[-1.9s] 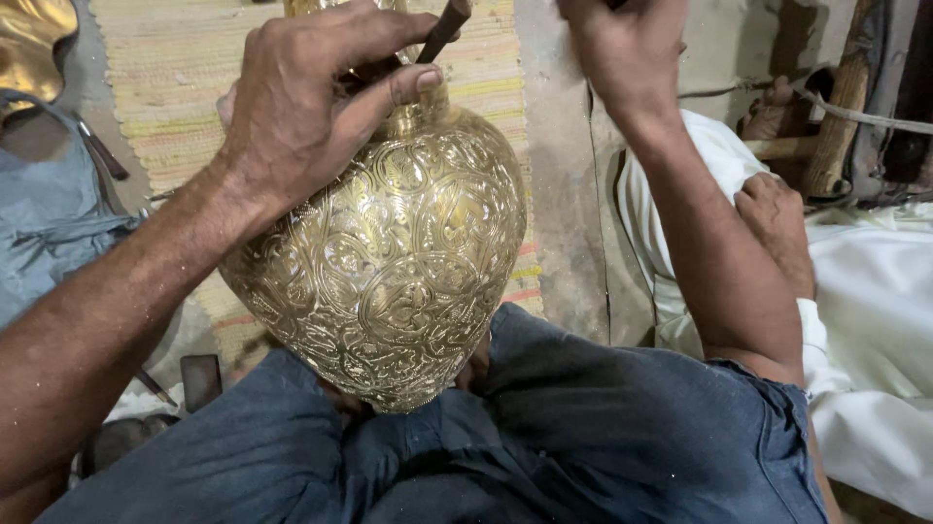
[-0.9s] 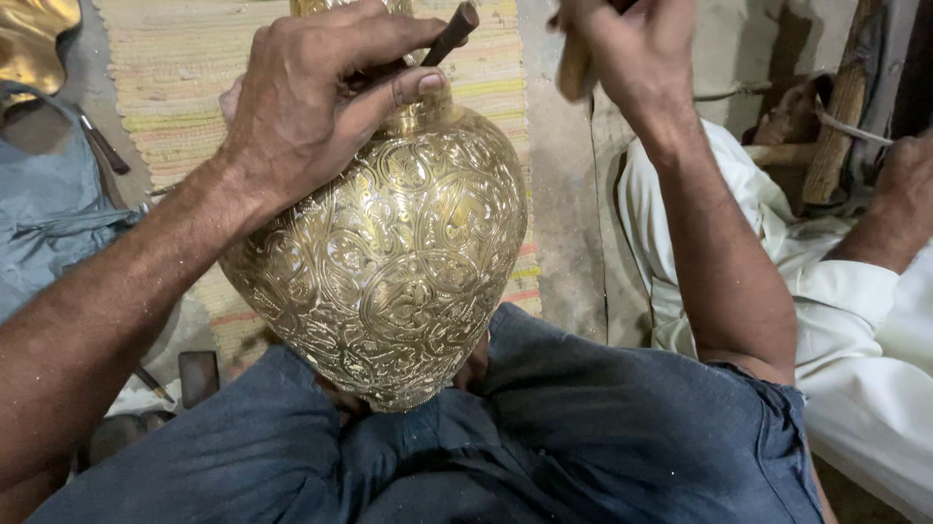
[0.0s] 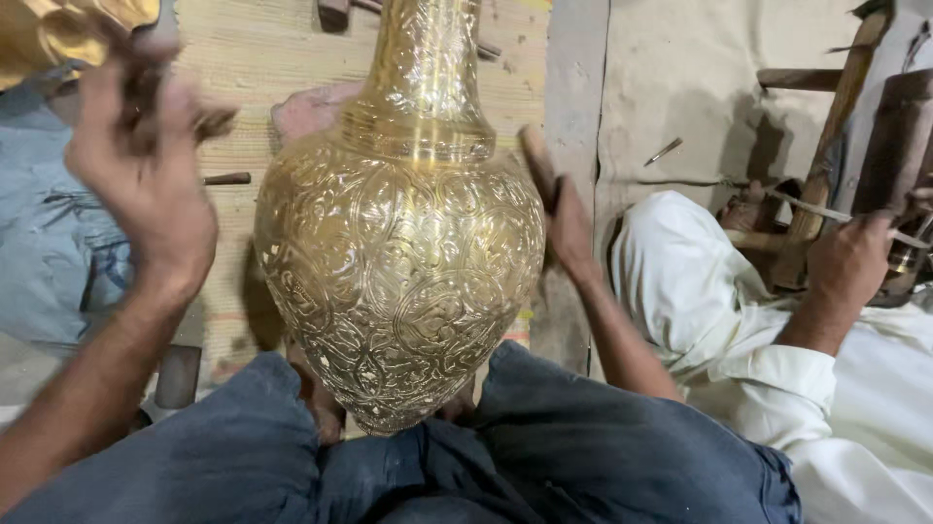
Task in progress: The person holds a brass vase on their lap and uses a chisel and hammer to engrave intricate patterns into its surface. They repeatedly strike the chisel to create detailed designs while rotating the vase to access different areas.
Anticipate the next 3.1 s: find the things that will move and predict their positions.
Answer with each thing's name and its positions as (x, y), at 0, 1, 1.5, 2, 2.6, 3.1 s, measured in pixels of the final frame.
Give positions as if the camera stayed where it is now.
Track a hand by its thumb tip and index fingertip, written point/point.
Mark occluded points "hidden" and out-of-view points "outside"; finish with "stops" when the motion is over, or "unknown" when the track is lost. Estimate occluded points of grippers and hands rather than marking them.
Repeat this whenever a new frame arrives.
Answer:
engraved brass vase: (401, 247) (400, 226) (409, 241) (456, 243) stops
dark metal chisel: (128, 58) hidden hidden (420, 64) (502, 74) (534, 92)
wooden striking mallet: (538, 167) (557, 258) (557, 258) (568, 220) (647, 110) hidden
left hand: (185, 86)/(186, 66) (250, 183)/(299, 169) (314, 212)/(327, 208) (409, 113)/(402, 79) (512, 98)/(514, 65) (529, 128)/(538, 78)
right hand: (527, 174)/(554, 148) (851, 179)/(892, 156) (853, 179)/(885, 160) (535, 208)/(558, 181) (599, 98)/(620, 77) (600, 77)/(618, 95)

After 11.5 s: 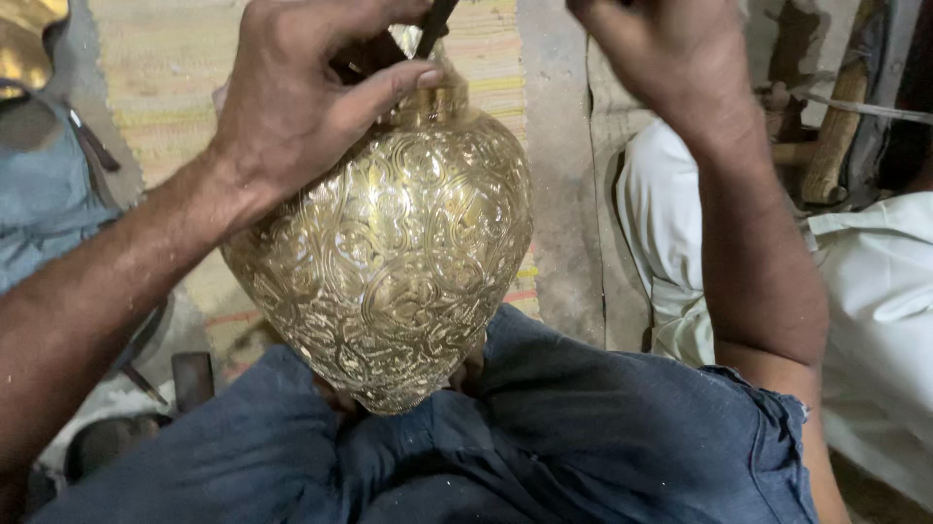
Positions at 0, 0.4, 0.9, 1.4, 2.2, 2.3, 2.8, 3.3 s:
wooden striking mallet: hidden (613, 5) outside outside (526, 8) (610, 9) (625, 10) (541, 11)
left hand: (416, 74)/(418, 20) (407, 77)/(406, 33) (407, 76)/(400, 32) (405, 75)/(402, 20) (401, 80)/(405, 26) (400, 79)/(407, 22) (404, 76)/(408, 22) (410, 79)/(415, 22)
right hand: (596, 2)/(604, 10) (596, 8)/(603, 11) (600, 1)/outside outside/(597, 2) (595, 24)/(596, 20) (593, 22)/(601, 12) (594, 9)/(622, 4) (591, 16)/(628, 0)

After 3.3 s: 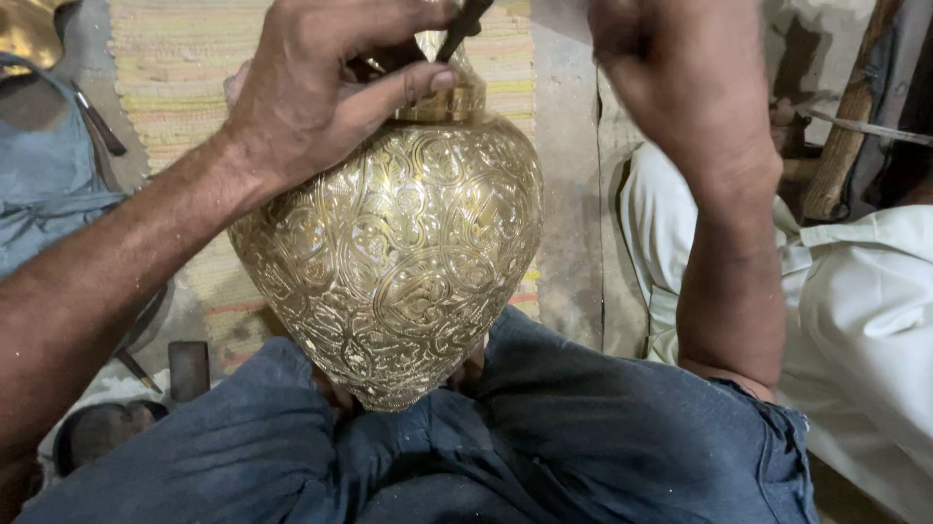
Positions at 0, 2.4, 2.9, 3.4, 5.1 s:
dark metal chisel: (458, 32) (434, 20) (436, 24) (438, 22) (439, 30)
wooden striking mallet: (569, 17) hidden hidden (600, 11) (614, 51)
left hand: (438, 78)/(446, 22) (426, 68)/(429, 18) (415, 62)/(425, 15) (418, 67)/(428, 19) (414, 75)/(430, 19)
right hand: (617, 25)/(655, 12) (613, 6)/(619, 3) unknown

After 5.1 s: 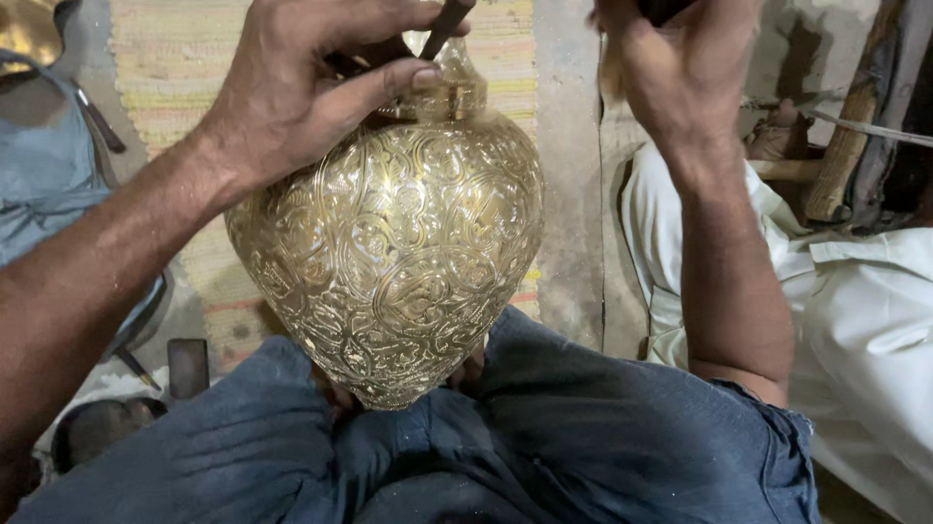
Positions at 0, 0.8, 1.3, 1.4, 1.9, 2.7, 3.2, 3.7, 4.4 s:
engraved brass vase: (389, 237) (389, 237) (389, 237) (389, 237) (389, 237) (388, 209) (407, 218) (400, 210) (400, 208)
dark metal chisel: (443, 29) (447, 34) (436, 51) (443, 37) outside (209, 106) (178, 169) (183, 152) (202, 39)
wooden striking mallet: (618, 51) (542, 19) (526, 19) (631, 31) (548, 76) hidden hidden hidden (550, 175)
left hand: (418, 75)/(433, 19) (413, 80)/(429, 28) (407, 82)/(423, 34) (407, 83)/(424, 33) outside (206, 88)/(235, 93) (193, 177)/(214, 177) (203, 166)/(220, 167) (237, 82)/(219, 70)
right hand: (605, 9)/(625, 9) (619, 33)/(626, 11) (603, 27)/(621, 21) (602, 14)/(627, 8) (535, 109)/(559, 82) (526, 137)/(509, 133) (493, 143)/(482, 137) (482, 125)/(472, 120) (508, 132)/(527, 120)

